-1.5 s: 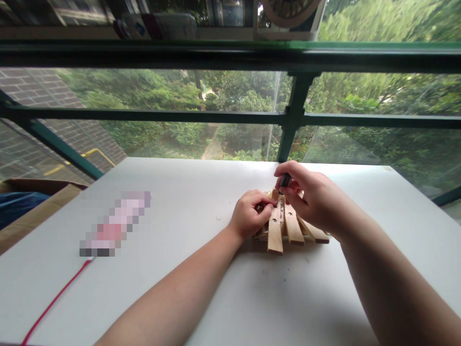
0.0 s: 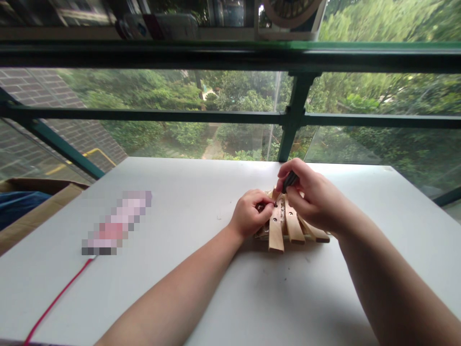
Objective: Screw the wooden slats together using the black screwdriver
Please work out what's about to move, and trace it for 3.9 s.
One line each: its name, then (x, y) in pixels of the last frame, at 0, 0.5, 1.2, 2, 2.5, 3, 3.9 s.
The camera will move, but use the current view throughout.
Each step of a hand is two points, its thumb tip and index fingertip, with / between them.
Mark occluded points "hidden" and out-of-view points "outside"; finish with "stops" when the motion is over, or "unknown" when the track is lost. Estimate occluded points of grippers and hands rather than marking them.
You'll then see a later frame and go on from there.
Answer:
right hand: (290, 191)/(281, 180) (285, 192)/(287, 187) (282, 190)/(286, 187) (290, 188)/(288, 186) (291, 186)/(285, 173) (288, 188)/(287, 181) (289, 189)/(288, 182)

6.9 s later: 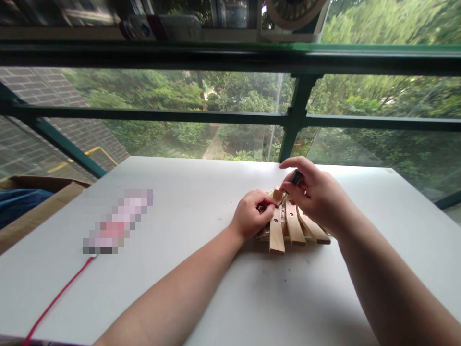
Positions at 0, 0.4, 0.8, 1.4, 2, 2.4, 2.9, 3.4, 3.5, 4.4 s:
black screwdriver: (295, 180) (296, 180) (296, 180) (295, 181) (292, 178) (293, 181) (292, 182) (290, 180) (290, 181) (285, 181)
right hand: (288, 188)/(282, 173) (291, 185)/(291, 182) (290, 185)/(290, 183) (292, 190)/(288, 184) (288, 187)/(289, 181) (281, 188)/(296, 187) (294, 191)/(283, 179) (284, 187)/(292, 186) (283, 187)/(296, 188) (284, 194)/(278, 174)

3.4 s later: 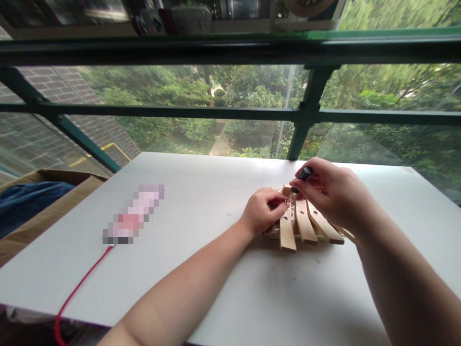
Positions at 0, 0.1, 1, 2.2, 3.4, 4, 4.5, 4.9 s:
right hand: (296, 185)/(304, 184) (294, 185)/(308, 186) (296, 192)/(290, 172) (295, 189)/(295, 177) (296, 186)/(311, 186) (306, 195)/(293, 181) (299, 186)/(305, 184) (296, 187)/(298, 179)

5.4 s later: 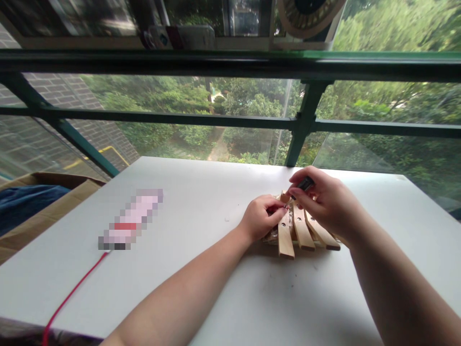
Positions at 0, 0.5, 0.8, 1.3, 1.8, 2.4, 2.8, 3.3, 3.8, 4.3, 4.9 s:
right hand: (295, 193)/(294, 185) (296, 192)/(294, 185) (296, 193)/(294, 186) (295, 191)/(294, 185) (299, 197)/(294, 180) (293, 195)/(301, 190) (297, 201)/(289, 182) (295, 195)/(300, 189) (290, 195)/(307, 194) (296, 196)/(287, 176) (294, 195)/(301, 190)

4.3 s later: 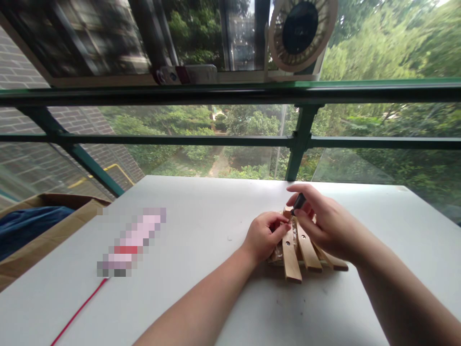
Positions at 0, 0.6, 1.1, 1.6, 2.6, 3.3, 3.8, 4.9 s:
right hand: (298, 214)/(289, 194) (297, 212)/(303, 207) (295, 211)/(297, 198) (305, 213)/(293, 196) (296, 211)/(295, 198) (302, 211)/(288, 192) (296, 213)/(288, 197) (299, 206)/(288, 184)

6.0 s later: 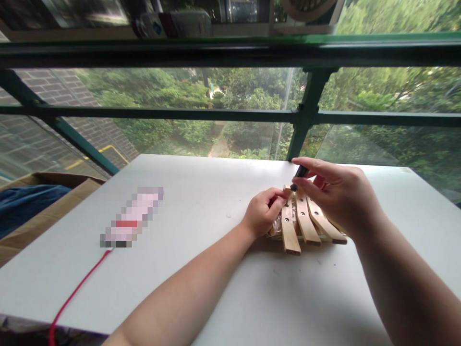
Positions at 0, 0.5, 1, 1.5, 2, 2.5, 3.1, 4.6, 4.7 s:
right hand: (301, 182)/(294, 163) (298, 183)/(293, 163) (302, 185)/(292, 170) (300, 186)/(297, 172) (300, 184)/(298, 171) (300, 183)/(299, 170) (303, 188)/(296, 166) (300, 186)/(292, 170) (299, 186)/(294, 170)

